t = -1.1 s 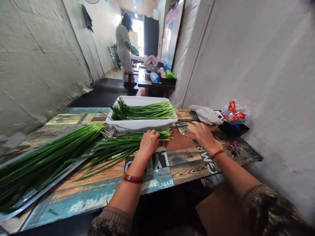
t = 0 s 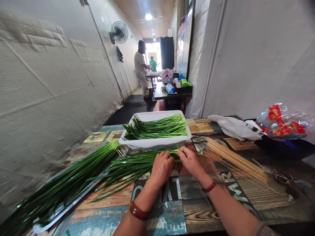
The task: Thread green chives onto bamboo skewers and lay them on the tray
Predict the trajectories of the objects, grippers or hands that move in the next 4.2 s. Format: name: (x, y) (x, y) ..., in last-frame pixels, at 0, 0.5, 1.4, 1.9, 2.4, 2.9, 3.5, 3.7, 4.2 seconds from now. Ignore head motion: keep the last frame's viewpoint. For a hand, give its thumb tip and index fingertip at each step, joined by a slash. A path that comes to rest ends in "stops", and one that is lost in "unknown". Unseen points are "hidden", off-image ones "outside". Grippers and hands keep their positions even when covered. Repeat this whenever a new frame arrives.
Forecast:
left hand: (173, 163)/(172, 164) (172, 160)/(173, 162) (170, 158)/(171, 159) (171, 158)/(172, 154) (173, 157)/(174, 155) (170, 156)/(172, 157) (170, 155)/(172, 154) stops
right hand: (178, 152)/(177, 156) (178, 153)/(177, 156) (177, 155)/(176, 157) (181, 151)/(180, 154) (180, 151)/(179, 154) (185, 149)/(179, 147) (183, 151)/(178, 149) (182, 153)/(177, 152) (177, 159)/(170, 156)

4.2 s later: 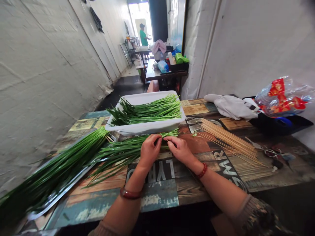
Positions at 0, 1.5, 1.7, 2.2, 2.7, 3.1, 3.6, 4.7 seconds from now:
small bunch of green chives: (133, 148) (141, 155) (134, 154) (135, 150) (133, 152) stops
left hand: (161, 139)/(163, 138) (166, 145)/(167, 145) (165, 142)/(167, 143) (163, 141)/(165, 142) (163, 142)/(165, 141) (163, 142)/(165, 143) (164, 142)/(167, 144) (163, 141)/(164, 141)
right hand: (168, 143)/(162, 141) (171, 150)/(169, 146) (169, 146)/(164, 144) (168, 143)/(163, 142) (168, 144)/(168, 147) (168, 143)/(168, 148) (167, 142)/(168, 147) (167, 143)/(166, 136)

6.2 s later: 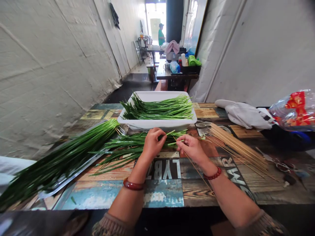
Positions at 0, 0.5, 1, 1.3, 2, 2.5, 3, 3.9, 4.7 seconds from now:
bamboo skewer: (194, 165) (194, 166) (194, 167) (195, 167) (195, 167) (195, 168) (194, 168) (193, 169) (188, 169)
left hand: (166, 136)/(167, 137) (169, 135)/(171, 136) (171, 136)/(173, 137) (172, 136)/(173, 137) (172, 137)/(174, 138) (172, 138)/(174, 140) (173, 139)/(175, 141) (176, 143)/(177, 139) (174, 140)/(175, 140)
right hand: (176, 142)/(176, 142) (175, 143)/(174, 140) (177, 142)/(173, 137) (178, 142)/(173, 137) (178, 141)/(173, 138) (178, 141)/(177, 132) (178, 141)/(178, 136) (180, 138)/(178, 137) (182, 135)/(179, 137)

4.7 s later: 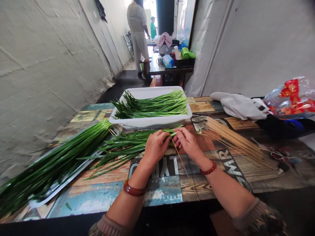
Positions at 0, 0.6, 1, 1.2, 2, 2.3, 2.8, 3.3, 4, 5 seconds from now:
bamboo skewer: (184, 167) (187, 189) (182, 211) (188, 204) (192, 168) (192, 166) (192, 165) (192, 166) (193, 167) (190, 165)
small bunch of green chives: (136, 146) (134, 152) (132, 160) (130, 158) (129, 154) (134, 150) (135, 150) (134, 152) (136, 152) (133, 153)
left hand: (169, 138)/(170, 138) (169, 143)/(172, 141) (173, 147)/(173, 148) (167, 140)/(169, 141) (165, 134)/(164, 139) (166, 134)/(165, 137) (169, 136)/(166, 139) (170, 137)/(168, 139) (171, 137)/(168, 140) (168, 136)/(167, 139)
right hand: (177, 132)/(174, 134) (174, 149)/(176, 152) (176, 163)/(178, 164) (176, 155)/(176, 152) (170, 137)/(168, 133) (171, 135)/(168, 135) (173, 133)/(171, 135) (172, 134)/(171, 136) stops

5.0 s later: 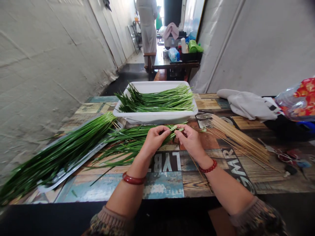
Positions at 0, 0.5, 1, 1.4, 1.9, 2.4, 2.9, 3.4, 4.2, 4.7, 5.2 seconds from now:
left hand: (173, 131)/(171, 135) (171, 129)/(169, 132) (170, 129)/(170, 130) (170, 129)/(169, 133) (170, 130)/(168, 133) (170, 130)/(168, 133) (170, 130)/(169, 134) (171, 131)/(169, 135) (171, 133)/(169, 137) (173, 134)/(173, 137) (176, 135)/(171, 142)
right hand: (176, 131)/(175, 129) (175, 134)/(173, 130) (173, 135)/(171, 132) (174, 135)/(170, 132) (173, 137)/(172, 131) (174, 136)/(170, 132) (174, 136)/(171, 133) (174, 135)/(172, 133) (174, 136)/(173, 125) (174, 134)/(175, 128) (179, 129)/(175, 132)

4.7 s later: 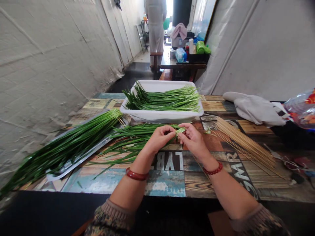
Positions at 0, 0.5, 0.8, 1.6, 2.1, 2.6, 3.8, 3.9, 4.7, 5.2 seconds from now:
bamboo skewer: (197, 161) (196, 162) (195, 162) (200, 171) (196, 179) (196, 178) (200, 179) (200, 175) (196, 176) (196, 174)
small bunch of green chives: (140, 146) (140, 146) (141, 146) (142, 148) (141, 150) (140, 152) (142, 150) (140, 150) (139, 153) (137, 153)
left hand: (178, 133)/(177, 136) (180, 134)/(175, 141) (182, 135)/(176, 142) (184, 137)/(178, 144) (184, 141)/(182, 145) (175, 125)/(176, 123) (174, 127)/(174, 126) (174, 127)/(175, 127) (172, 129)/(175, 128) (168, 125)/(169, 125)
right hand: (179, 133)/(179, 127) (184, 128)/(179, 131) (182, 129)/(181, 133) (183, 141)/(181, 147) (183, 137)/(183, 140) (184, 137)/(183, 141) (190, 131)/(184, 139) (190, 131)/(184, 139) (181, 129)/(180, 127) (181, 126)/(180, 126)

